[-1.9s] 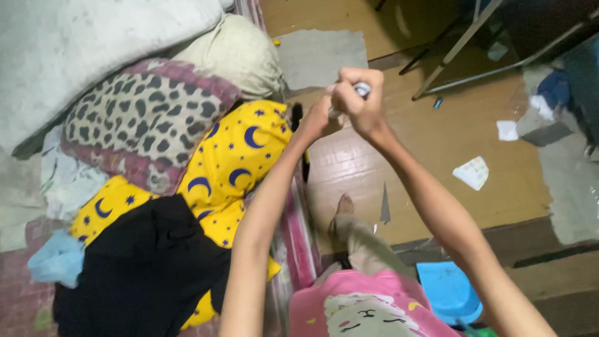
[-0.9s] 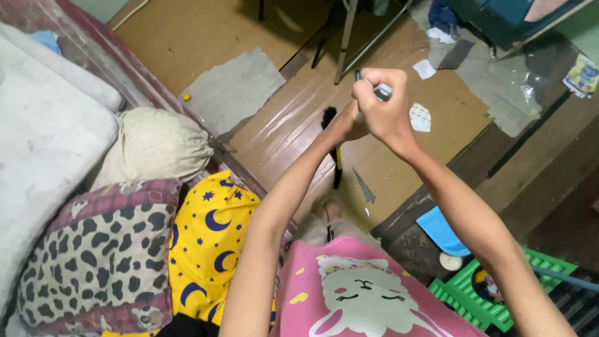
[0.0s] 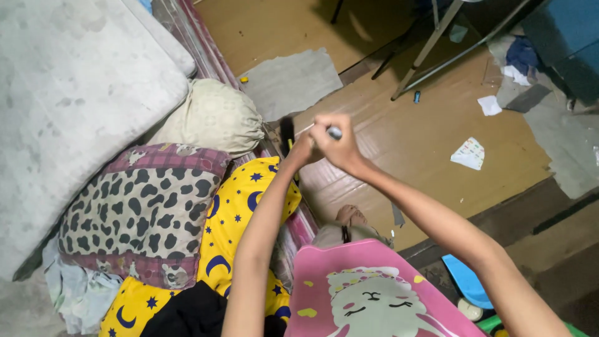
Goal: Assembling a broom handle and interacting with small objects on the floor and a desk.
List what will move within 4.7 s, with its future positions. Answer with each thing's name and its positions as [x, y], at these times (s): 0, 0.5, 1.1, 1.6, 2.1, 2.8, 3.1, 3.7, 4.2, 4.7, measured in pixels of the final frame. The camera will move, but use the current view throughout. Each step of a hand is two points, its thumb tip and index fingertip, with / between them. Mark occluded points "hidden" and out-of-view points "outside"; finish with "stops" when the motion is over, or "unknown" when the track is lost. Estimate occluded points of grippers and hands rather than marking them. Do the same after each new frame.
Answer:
broom with grey handle and yellow-black head: [291, 142] [346, 141] [413, 180] [410, 180] [407, 180] [443, 202] [471, 225] [422, 162] [342, 156] [405, 173]
left hand: [332, 145]/[332, 135] [385, 156]/[388, 151] [448, 180]/[455, 176] [441, 174]/[445, 165] [434, 172]/[440, 164] [480, 210]/[493, 205] [510, 238]/[526, 233] [452, 175]/[470, 169] [359, 166]/[375, 158] [415, 179]/[437, 170]
right hand: [319, 124]/[326, 134] [408, 123]/[416, 139] [500, 156]/[503, 176] [470, 140]/[476, 158] [460, 138]/[465, 156] [531, 187]/[527, 205] [568, 217]/[565, 238] [552, 139]/[549, 171] [362, 115]/[362, 133] [468, 129]/[464, 161]

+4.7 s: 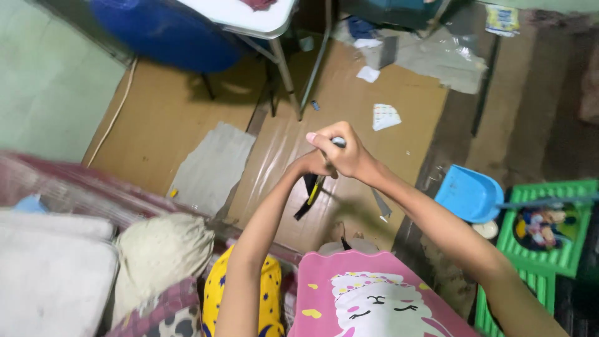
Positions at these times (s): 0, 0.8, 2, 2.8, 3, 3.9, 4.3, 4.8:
broom with grey handle and yellow-black head: [314, 187] [360, 172] [260, 201] [374, 185] [371, 186] [258, 228] [211, 219] [279, 190]
left hand: [335, 178]/[345, 159] [375, 167]/[378, 157] [304, 178]/[303, 177] [410, 156]/[414, 148] [400, 155]/[400, 140] [268, 178]/[264, 170] [253, 196]/[252, 192] [310, 152]/[312, 147]
right hand: [311, 137]/[331, 157] [383, 116]/[399, 147] [281, 163]/[292, 173] [403, 135]/[407, 154] [383, 134]/[398, 150] [206, 211]/[233, 207] [208, 219]/[226, 218] [282, 133]/[299, 142]

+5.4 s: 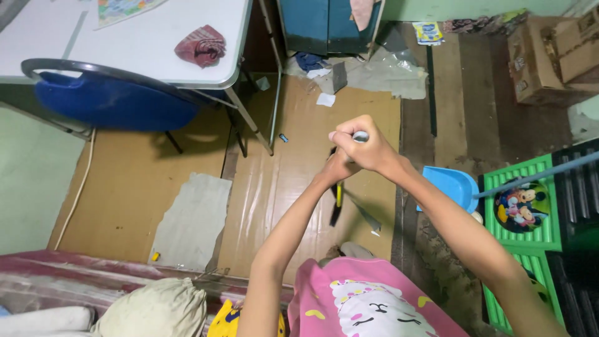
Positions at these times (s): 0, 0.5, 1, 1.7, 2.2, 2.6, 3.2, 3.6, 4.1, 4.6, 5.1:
broom with grey handle and yellow-black head: [339, 189] [279, 230] [202, 299] [276, 218] [253, 232] [159, 258] [179, 175] [235, 149] [227, 116] [179, 75] [156, 87]
left hand: [365, 158]/[369, 146] [286, 179]/[280, 167] [246, 268]/[241, 261] [311, 187]/[313, 177] [269, 198]/[268, 191] [218, 251]/[216, 252] [229, 165]/[224, 150] [273, 135]/[277, 132] [251, 107]/[246, 102] [188, 76]/[187, 78] [159, 65]/[159, 66]
right hand: [334, 138]/[351, 151] [228, 204]/[264, 199] [202, 319]/[221, 309] [277, 185]/[296, 191] [206, 203]/[236, 205] [169, 288]/[190, 278] [170, 138]/[181, 149] [214, 81]/[225, 91] [187, 39]/[195, 43] outside/[156, 6] outside/[149, 15]

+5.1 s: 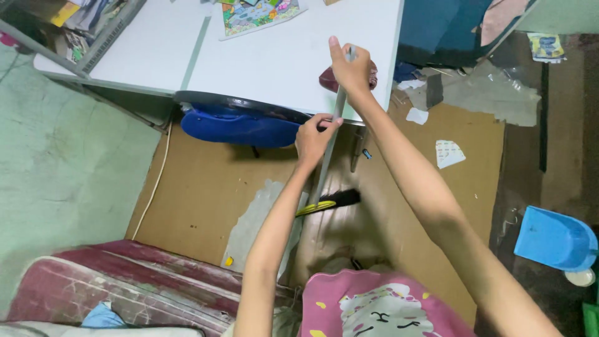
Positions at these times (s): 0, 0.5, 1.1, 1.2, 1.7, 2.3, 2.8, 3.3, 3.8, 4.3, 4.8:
broom with grey handle and yellow-black head: [331, 142] [311, 124] [244, 180] stops
small blue toy car: [367, 154] [367, 154] [367, 154] [367, 154] [367, 154] [367, 154] [370, 152] [381, 152] [383, 155] [384, 154] [389, 154]
left hand: [341, 120]/[332, 116] [330, 137]/[308, 113] [373, 185]/[372, 179] [368, 188]/[368, 183] [364, 183]/[364, 181] [370, 164]/[367, 158] [374, 167]/[373, 155] [379, 158]/[376, 151] [379, 153]/[383, 149] [379, 158]/[376, 153] [384, 152]/[382, 150]
right hand: [332, 38]/[344, 64] [348, 74]/[342, 75] [408, 184]/[401, 185] [402, 188]/[395, 189] [388, 182]/[385, 182] [377, 168]/[381, 163] [379, 158]/[382, 154] [385, 158]/[390, 152] [387, 152]/[386, 153] [390, 160]/[393, 156] [394, 156]/[396, 159]

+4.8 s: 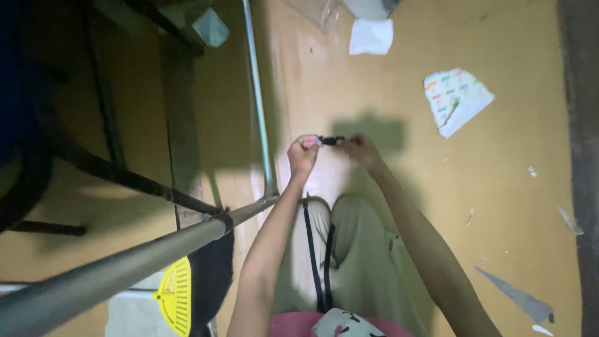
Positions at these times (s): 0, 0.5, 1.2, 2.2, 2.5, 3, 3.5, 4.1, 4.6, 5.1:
small blue toy car: [329, 140] [362, 168] [348, 305] hidden hidden hidden hidden hidden hidden hidden
left hand: [317, 141]/[314, 137] [340, 160]/[336, 149] [295, 296]/[295, 265] unknown
right hand: [339, 142]/[346, 145] [381, 165]/[378, 168] [397, 283]/[396, 261] unknown

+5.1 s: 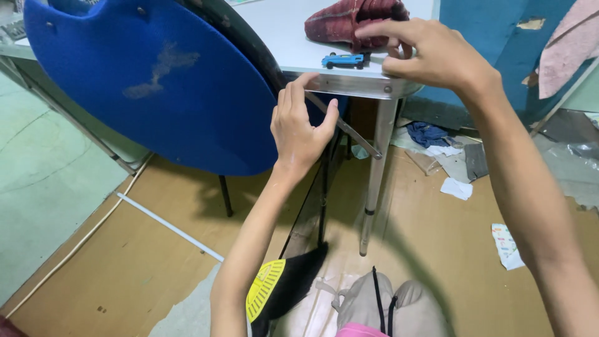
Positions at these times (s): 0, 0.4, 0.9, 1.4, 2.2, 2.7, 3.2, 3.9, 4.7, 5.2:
broom with grey handle and yellow-black head: [199, 245] [199, 245] [199, 245] [199, 245] [199, 245] [199, 245] [199, 245] [218, 275] outside [116, 278]
small blue toy car: [343, 61] [343, 61] [332, 53] [345, 17] outside hidden hidden hidden hidden hidden
left hand: [333, 102]/[314, 74] [333, 99]/[315, 73] [313, 86]/[299, 65] [331, 68]/[316, 48] outside [244, 196]/[223, 181] [131, 318]/[125, 319] [207, 326]/[210, 327] outside [60, 212]/[69, 222]
right hand: [388, 65]/[369, 34] [389, 57]/[378, 45] [363, 49]/[342, 45] [369, 20]/[350, 11] [330, 13]/outside [278, 183]/[245, 174] [192, 256]/[181, 251] [237, 293]/[240, 285] outside/[87, 318] unknown

